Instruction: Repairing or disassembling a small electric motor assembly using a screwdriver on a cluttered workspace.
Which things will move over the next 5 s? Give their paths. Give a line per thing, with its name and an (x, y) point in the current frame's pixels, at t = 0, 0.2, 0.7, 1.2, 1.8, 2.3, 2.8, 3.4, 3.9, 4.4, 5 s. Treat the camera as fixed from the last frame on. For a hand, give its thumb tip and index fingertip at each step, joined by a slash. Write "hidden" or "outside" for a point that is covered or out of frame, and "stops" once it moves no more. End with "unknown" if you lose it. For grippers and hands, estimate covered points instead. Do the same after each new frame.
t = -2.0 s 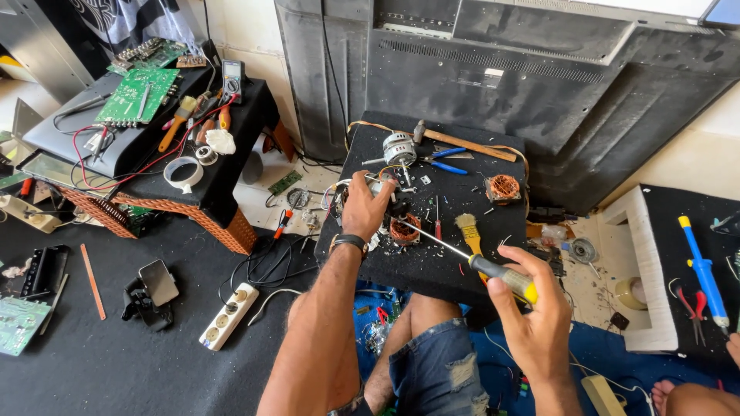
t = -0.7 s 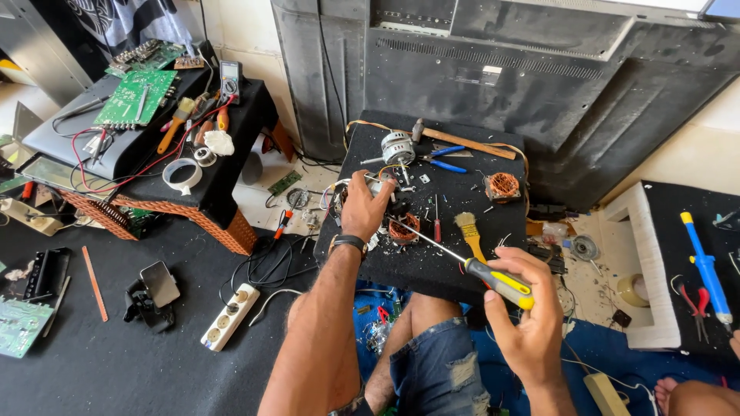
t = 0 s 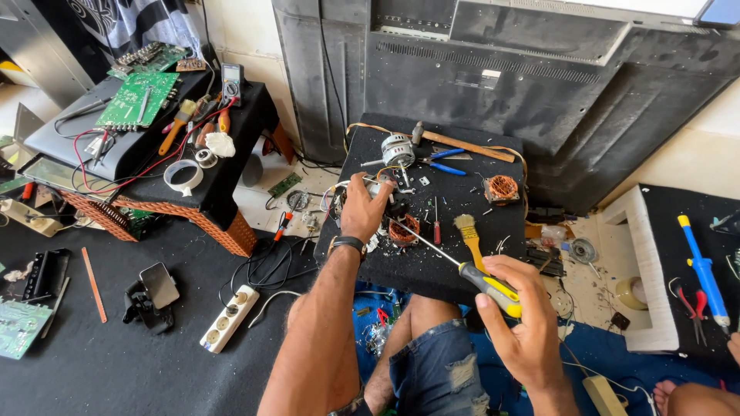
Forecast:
yellow and black screwdriver: (465, 269) (463, 270) (465, 271) (466, 268) (466, 270) (465, 270) (469, 265) (467, 267) (470, 265) (467, 268) (450, 283)
right hand: (481, 298)/(489, 269) (478, 296)/(485, 269) (477, 303)/(483, 269) (477, 293)/(493, 263) (477, 294)/(491, 262) (484, 296)/(504, 257) (490, 286)/(494, 264) (487, 299)/(501, 258) (479, 286)/(502, 255) (484, 303)/(498, 265) (471, 291)/(473, 263)

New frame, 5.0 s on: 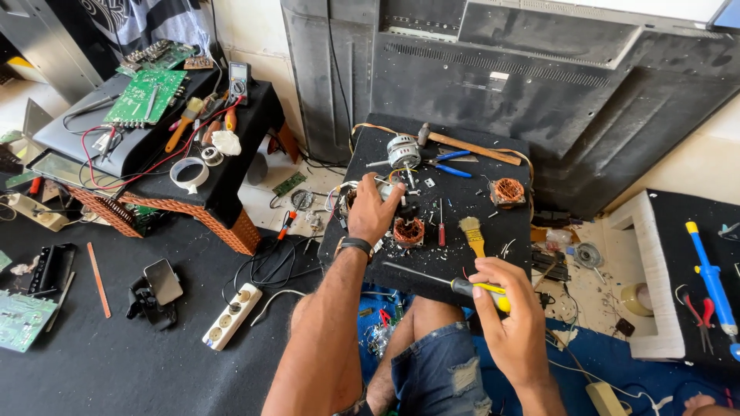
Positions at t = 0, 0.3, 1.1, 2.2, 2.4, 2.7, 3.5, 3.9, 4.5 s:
yellow and black screwdriver: (456, 284) (489, 274) (487, 283) (486, 281) (486, 281) (487, 279) stops
right hand: (477, 293)/(479, 265) (523, 289)/(521, 269) (524, 305)/(513, 298) (522, 300)/(510, 290) (524, 299)/(511, 290) (528, 292)/(510, 286) (537, 290)/(519, 285) stops

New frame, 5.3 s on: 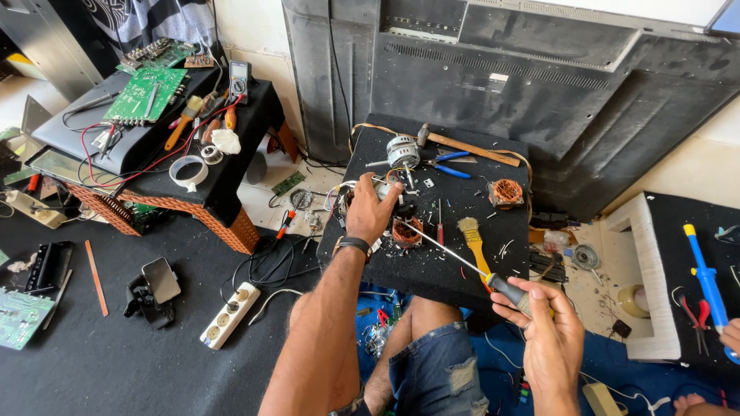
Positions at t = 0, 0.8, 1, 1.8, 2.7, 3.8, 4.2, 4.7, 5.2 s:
left hand: (398, 183)/(372, 177) (397, 183)/(372, 177) (397, 184)/(372, 177) (396, 183)/(372, 178) (397, 185)/(371, 178) (383, 184)/(358, 178) (387, 187)/(362, 178) stops
right hand: (537, 291)/(520, 285) (511, 297)/(517, 277) (506, 303)/(521, 274) (499, 302)/(508, 281) (498, 310)/(516, 282) (524, 286)/(520, 273) (514, 291)/(529, 268) (506, 310)/(519, 276) (510, 314)/(519, 284)

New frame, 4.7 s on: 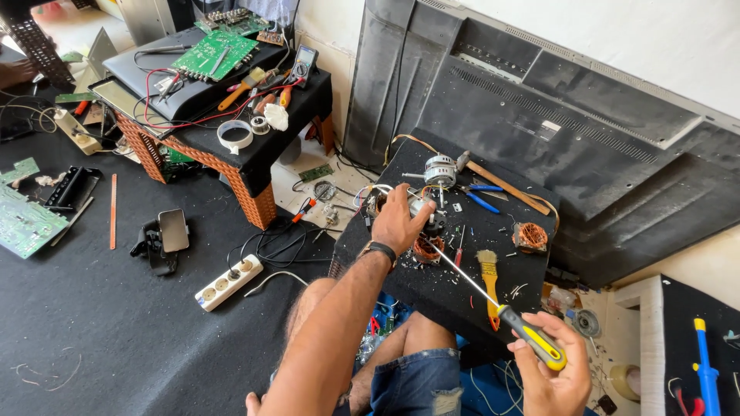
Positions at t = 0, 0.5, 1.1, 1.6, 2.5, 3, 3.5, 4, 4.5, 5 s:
yellow and black screwdriver: (503, 311) (506, 314) (506, 313) (505, 309) (507, 312) (512, 317) (529, 316) (531, 309) (526, 307) (520, 321)
right hand: (519, 349)/(540, 320) (521, 354)/(538, 328) (521, 352)/(539, 325) (520, 349)/(536, 322) (524, 352)/(541, 326) (530, 354)/(546, 329) (541, 350)/(557, 331) (541, 339)/(555, 324) (533, 335)/(544, 327) (550, 347)/(556, 336)

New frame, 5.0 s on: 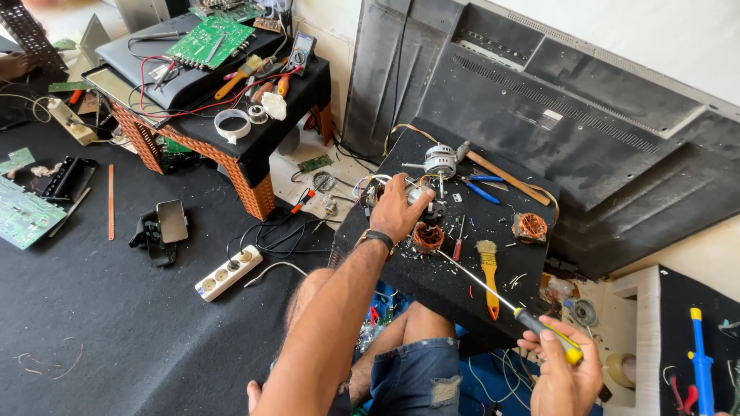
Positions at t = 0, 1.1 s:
yellow and black screwdriver: (518, 312) (441, 340)
right hand: (547, 337)/(554, 326) (442, 370)/(439, 362)

